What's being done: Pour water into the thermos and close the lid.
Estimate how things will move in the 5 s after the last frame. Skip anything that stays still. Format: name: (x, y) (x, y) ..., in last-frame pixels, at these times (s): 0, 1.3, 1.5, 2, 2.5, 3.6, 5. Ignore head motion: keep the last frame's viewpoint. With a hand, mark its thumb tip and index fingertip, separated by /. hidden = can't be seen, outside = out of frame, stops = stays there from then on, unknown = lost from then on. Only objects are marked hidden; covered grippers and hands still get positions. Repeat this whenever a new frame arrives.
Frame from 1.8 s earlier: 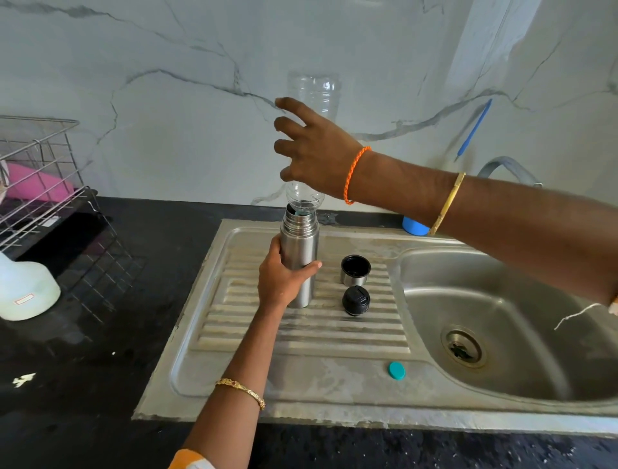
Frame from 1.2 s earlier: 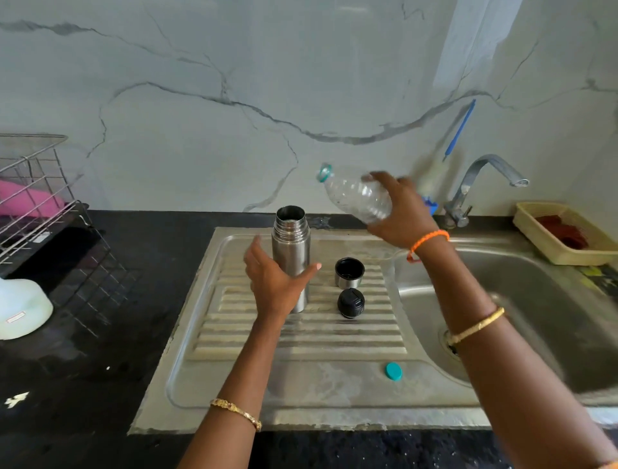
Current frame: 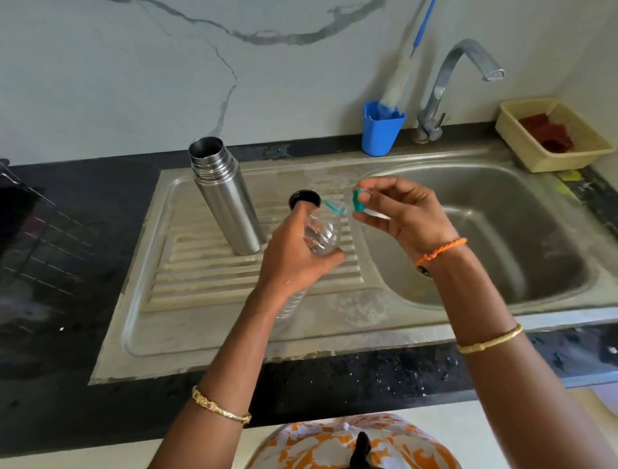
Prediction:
stainless steel thermos: (228, 200) (228, 200) (228, 200) (228, 200) (227, 199) (229, 199) (270, 217)
clear plastic bottle: (311, 251) (401, 209) (405, 194) (385, 121) (333, 97) (305, 94) (305, 94)
teal bottle cap: (358, 200) (399, 192) (396, 173) (390, 78) (341, 60) (321, 60) (321, 60)
black thermos stopper: (302, 235) (302, 235) (302, 235) (302, 235) (302, 235) (302, 235) (332, 193)
left hand: (346, 253)/(326, 213) (381, 248)/(371, 214) (384, 226)/(370, 194) (348, 151)/(298, 141) (271, 211)/(215, 217) (264, 219)/(222, 218) (295, 239)/(264, 215)
right hand: (362, 200)/(362, 190) (375, 204)/(392, 212) (373, 184)/(385, 196) (351, 169)/(364, 151) (323, 121)/(345, 108) (324, 146)/(331, 145) (323, 207)/(329, 179)

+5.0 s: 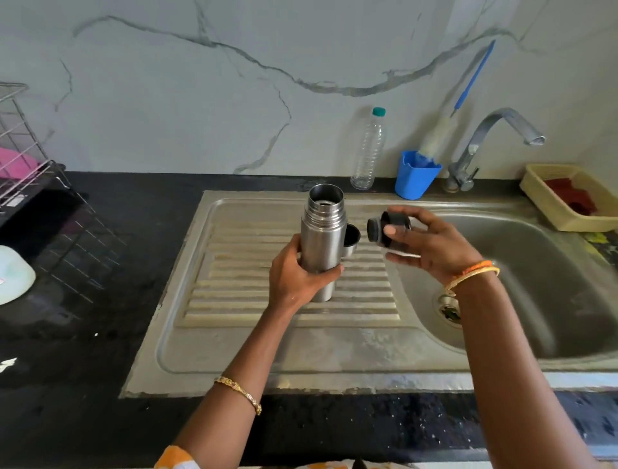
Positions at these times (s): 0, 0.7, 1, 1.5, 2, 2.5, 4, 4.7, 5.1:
stainless steel thermos: (322, 246) (337, 255) (337, 257) (338, 257) (336, 262) stops
black thermos stopper: (388, 229) (350, 183) (342, 201) (344, 202) (343, 215) (341, 207) (344, 215) (342, 208) (343, 206)
left hand: (342, 269)/(315, 243) (358, 277)/(331, 247) (357, 278)/(330, 249) (358, 279)/(331, 249) (363, 252)/(339, 214) (364, 254)/(342, 218) (365, 254)/(340, 216) (364, 255)/(344, 216) (362, 247)/(341, 224)
right hand: (383, 241)/(386, 216) (356, 209)/(333, 168) (348, 227)/(314, 202) (319, 194)/(343, 180) (309, 197)/(350, 183) (349, 220)/(318, 194) (319, 210)/(334, 198) (338, 233)/(325, 184) (319, 221)/(335, 188)

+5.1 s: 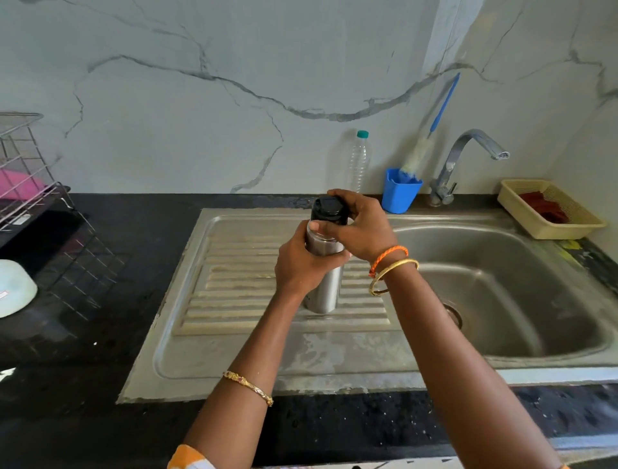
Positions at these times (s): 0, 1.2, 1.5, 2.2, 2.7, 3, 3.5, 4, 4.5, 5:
steel thermos cup lid: hidden (347, 243) (361, 234) (400, 209) (333, 207) (327, 215) stops
left hand: (349, 250)/(329, 230) (348, 258)/(328, 223) (347, 261)/(327, 225) (346, 262)/(327, 227) (353, 261)/(328, 226) (349, 261)/(325, 225) (352, 260)/(326, 223) (352, 265)/(326, 230) stops
right hand: (309, 226)/(323, 197) (343, 235)/(350, 210) (337, 247)/(338, 235) (398, 196)/(396, 200) (331, 220)/(315, 180) (304, 222)/(317, 194) (325, 232)/(333, 194) (326, 238)/(336, 191) (330, 238)/(323, 193) (320, 237)/(322, 188)

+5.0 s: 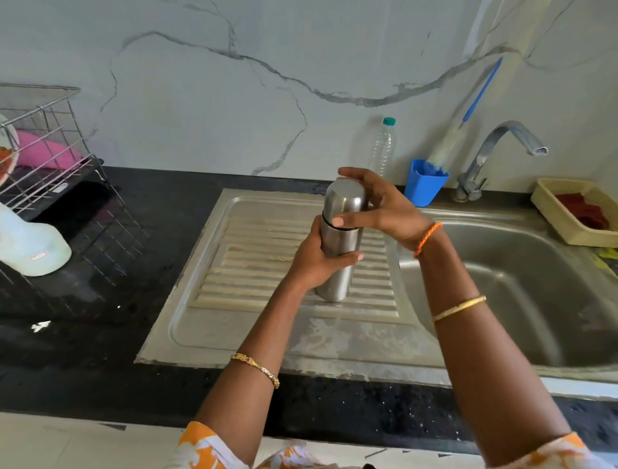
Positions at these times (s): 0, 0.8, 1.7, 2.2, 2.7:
stainless steel thermos: (338, 255) (342, 255) (340, 252) (329, 214) (322, 214)
steel thermos cup lid: (344, 203) (349, 202) (348, 204) (333, 167) (326, 167)
left hand: (364, 257)/(340, 217) (363, 258)/(344, 219) (359, 256)/(341, 222) (340, 213)/(325, 187) (334, 211)/(317, 186)
right hand: (333, 224)/(340, 175) (330, 218)/(330, 187) (327, 281)/(345, 239) (315, 237)/(334, 201) (310, 239)/(323, 206)

